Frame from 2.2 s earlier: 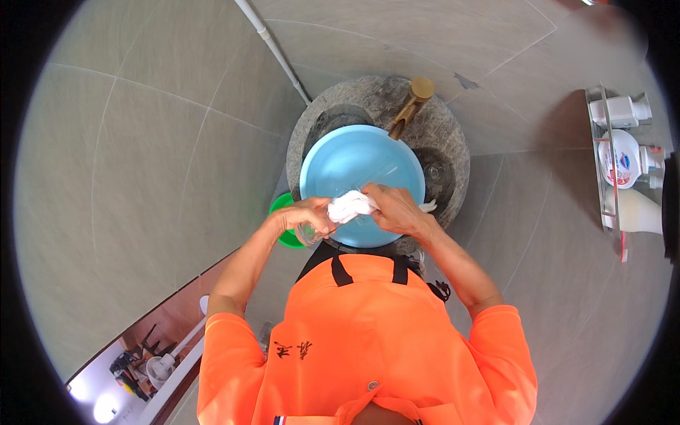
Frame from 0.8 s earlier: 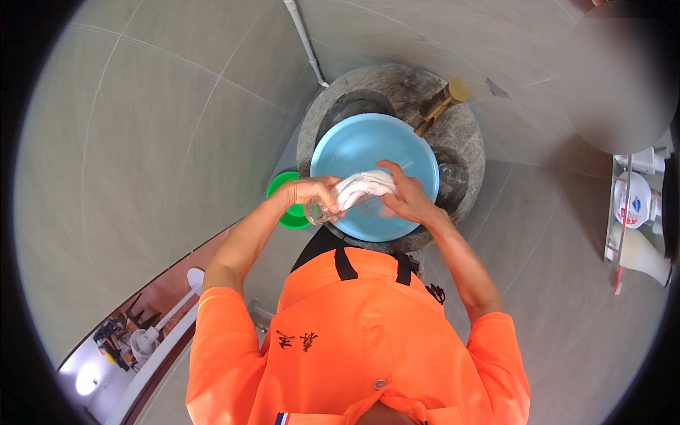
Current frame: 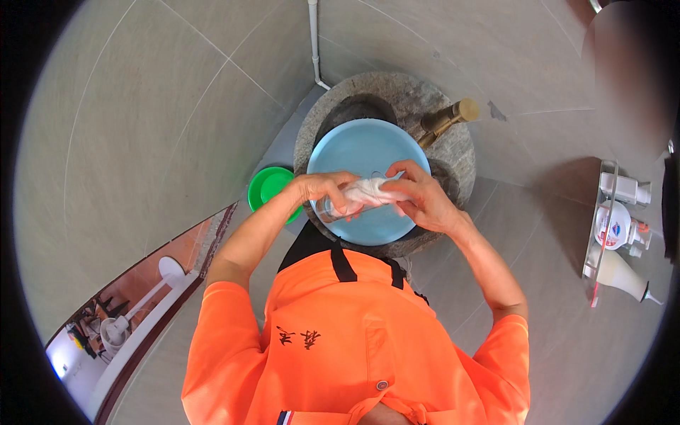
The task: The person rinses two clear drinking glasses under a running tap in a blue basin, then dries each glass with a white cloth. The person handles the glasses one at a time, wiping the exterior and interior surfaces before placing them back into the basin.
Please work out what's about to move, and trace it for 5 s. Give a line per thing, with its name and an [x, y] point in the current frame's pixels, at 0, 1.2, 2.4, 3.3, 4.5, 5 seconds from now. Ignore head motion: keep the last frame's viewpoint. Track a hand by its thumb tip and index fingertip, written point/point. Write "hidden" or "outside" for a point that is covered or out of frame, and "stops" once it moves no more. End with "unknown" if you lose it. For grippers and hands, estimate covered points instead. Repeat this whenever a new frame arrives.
white cloth: [372, 192] [410, 199] [418, 202] [438, 196] [408, 224] [412, 233]
clear drinking glass: [338, 205] [367, 189] [373, 183] [329, 209] [329, 209] [351, 160]
left hand: [342, 213]/[370, 204] [373, 196]/[381, 167] [372, 190]/[382, 160] [340, 213]/[324, 179] [352, 184]/[338, 187] [355, 178]/[344, 145]
right hand: [403, 205]/[385, 189] [408, 201]/[389, 176] [419, 184]/[398, 180] [456, 199]/[434, 183] [411, 221]/[404, 216] [417, 234]/[410, 226]

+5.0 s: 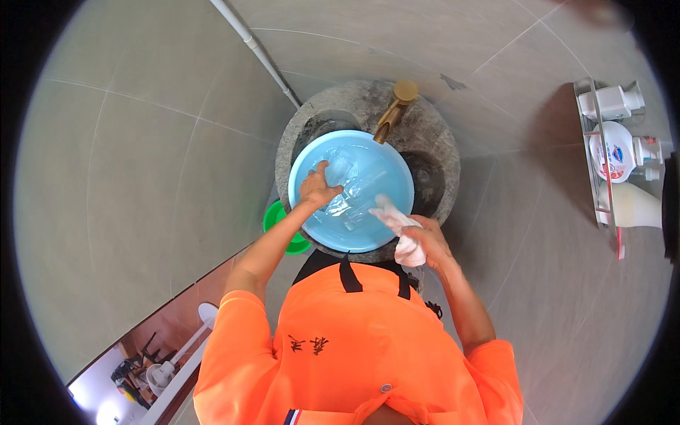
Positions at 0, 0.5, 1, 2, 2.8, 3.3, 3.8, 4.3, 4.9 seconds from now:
white cloth: [402, 229] [405, 242] [405, 236] [403, 236] [405, 241] [405, 235] [405, 241] [395, 242] [410, 224]
clear drinking glass: [423, 176] [423, 176] [423, 176] [423, 176] [427, 180] [434, 181] [385, 209] [371, 205] [348, 210]
left hand: [341, 191]/[325, 163] [343, 189]/[333, 160] [340, 186]/[333, 157] [357, 189]/[355, 163] [425, 193]/[432, 164] [427, 194]/[429, 166] [393, 226]/[386, 183] [386, 225]/[373, 189] [350, 225]/[349, 194]
right hand: [405, 229]/[399, 223] [408, 243]/[402, 234] [410, 239]/[403, 230] [407, 237]/[402, 228] [408, 236]/[402, 230] [409, 231]/[406, 223] [407, 236]/[399, 212] [396, 239]/[386, 222] [439, 230]/[419, 204]

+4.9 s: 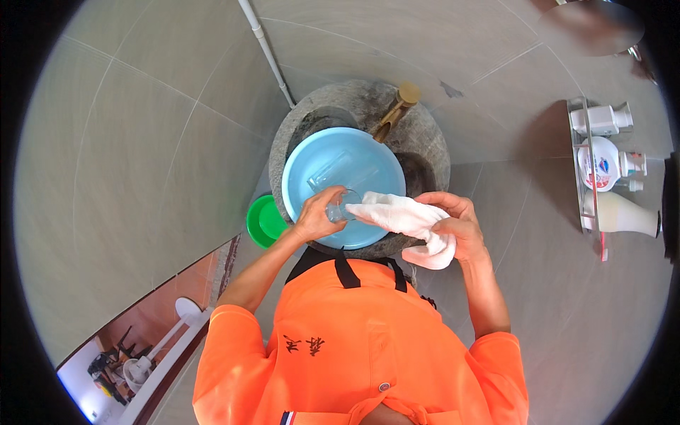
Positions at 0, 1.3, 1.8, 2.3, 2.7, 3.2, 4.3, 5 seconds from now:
white cloth: [409, 220] [390, 157] [393, 147] [398, 142] [415, 159] [418, 185] [399, 165] [391, 194]
clear drinking glass: [342, 206] [355, 161] [360, 156] [362, 154] [370, 155] [367, 155] [339, 172] [346, 195]
left hand: [342, 221]/[344, 190] [358, 179]/[356, 152] [366, 176]/[361, 148] [367, 174]/[361, 143] [372, 174]/[364, 147] [366, 174]/[361, 149] [343, 191]/[339, 161] [358, 214]/[357, 175]
right hand: [436, 227]/[418, 201] [399, 154]/[395, 110] [406, 138]/[395, 121] [414, 135]/[399, 115] [428, 155]/[412, 133] [427, 181]/[418, 163] [405, 162]/[398, 120] [408, 193]/[393, 175]

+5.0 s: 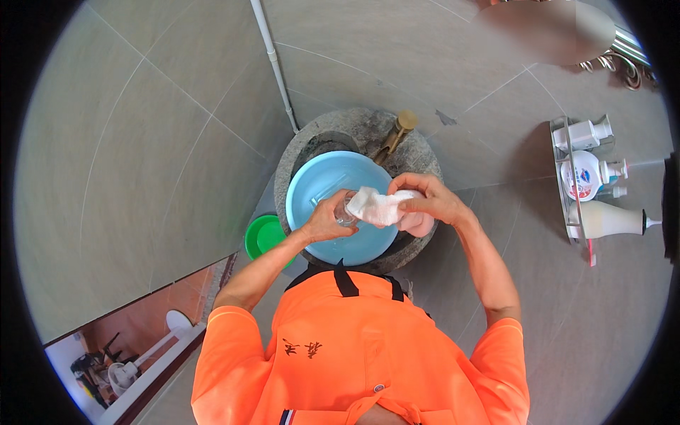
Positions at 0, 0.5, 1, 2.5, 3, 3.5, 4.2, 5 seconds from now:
white cloth: [388, 209] [378, 212] [368, 235] [373, 251] [381, 223] [365, 229] [364, 223] [360, 225]
clear drinking glass: [346, 211] [345, 217] [352, 239] [357, 246] [354, 235] [346, 237] [348, 222] [346, 225]
left hand: [357, 230]/[357, 195] [354, 236]/[355, 203] [354, 255]/[364, 234] [357, 266]/[375, 239] [354, 257]/[372, 230] [353, 253]/[373, 227] [361, 234]/[366, 213] [360, 237]/[372, 212]
right hand: [404, 208]/[390, 192] [394, 229]/[375, 204] [404, 239]/[377, 245] [394, 254]/[363, 249] [397, 222]/[386, 202] [400, 237]/[371, 228] [384, 224]/[361, 217] [386, 215]/[362, 218]

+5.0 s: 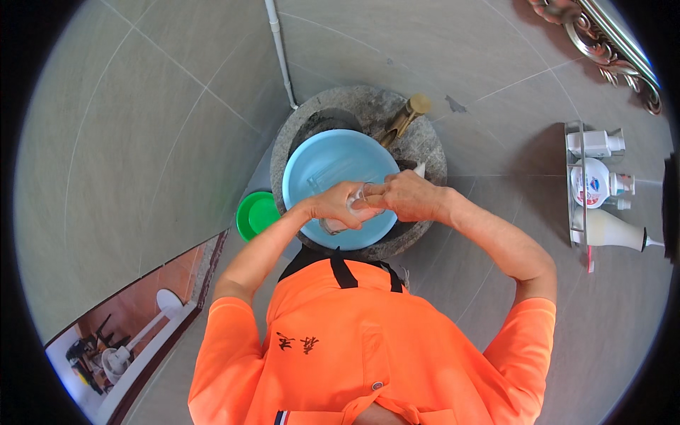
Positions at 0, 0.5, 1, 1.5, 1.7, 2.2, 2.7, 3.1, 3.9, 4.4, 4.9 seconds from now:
white cloth: [363, 210] [393, 208] [415, 191] [357, 196] [356, 181] [376, 199] [415, 216] [409, 206] [408, 204] [413, 192] [413, 192]
clear drinking glass: [348, 209] [360, 194] [332, 188] [336, 182] [343, 187] [356, 195] [346, 199] [346, 202] [343, 219] [358, 234] [367, 222]
left hand: [363, 223]/[376, 198] [362, 202]/[365, 175] [345, 202]/[334, 173] [338, 174]/[341, 166] [336, 171]/[351, 169] [343, 168]/[351, 167] [353, 189]/[346, 177] [352, 186]/[346, 180] [350, 184]/[346, 206] [347, 187]/[359, 214] [369, 212]/[360, 194]
right hand: [391, 202]/[366, 203] [390, 198]/[371, 186] [433, 192]/[411, 171] [350, 226]/[356, 207] [348, 201]/[359, 187] [372, 198]/[375, 190] [423, 201]/[420, 197] [415, 191]/[419, 186] [409, 199]/[418, 188] [396, 209]/[397, 200] [368, 235]/[372, 207]

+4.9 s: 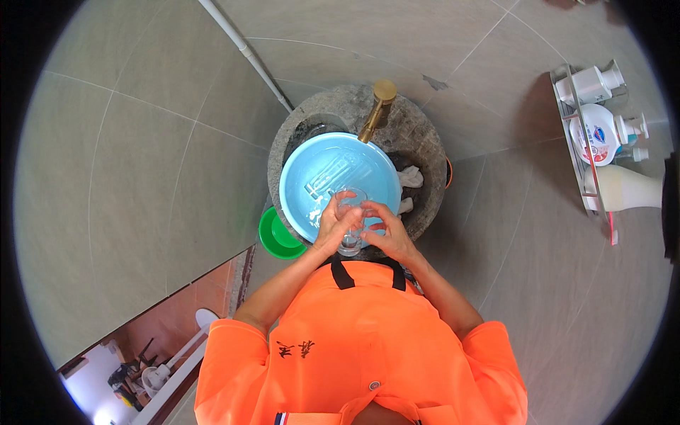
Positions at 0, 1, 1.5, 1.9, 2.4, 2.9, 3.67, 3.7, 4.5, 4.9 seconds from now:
white cloth: [409, 184] [409, 184] [409, 184] [409, 184] [409, 184] [405, 195] [417, 192] [412, 187] [343, 193] [337, 203]
clear drinking glass: [351, 220] [413, 122] [406, 120] stops
left hand: [358, 210]/[352, 193] [366, 212]/[353, 186] [358, 211]/[346, 187] [358, 210]/[349, 188] [362, 213]/[353, 191] [365, 223]/[361, 203] [402, 204]/[402, 180] [394, 199]/[395, 175] [333, 183]/[333, 167] [291, 180]/[327, 146]
right hand: [361, 233]/[364, 204] [405, 135]/[424, 109] [398, 134]/[416, 108] [398, 137]/[416, 110] [421, 161]/[429, 140] [412, 192]/[408, 182] [439, 197]/[434, 191] [432, 196]/[427, 187] [336, 215]/[330, 204] [351, 205]/[319, 213]

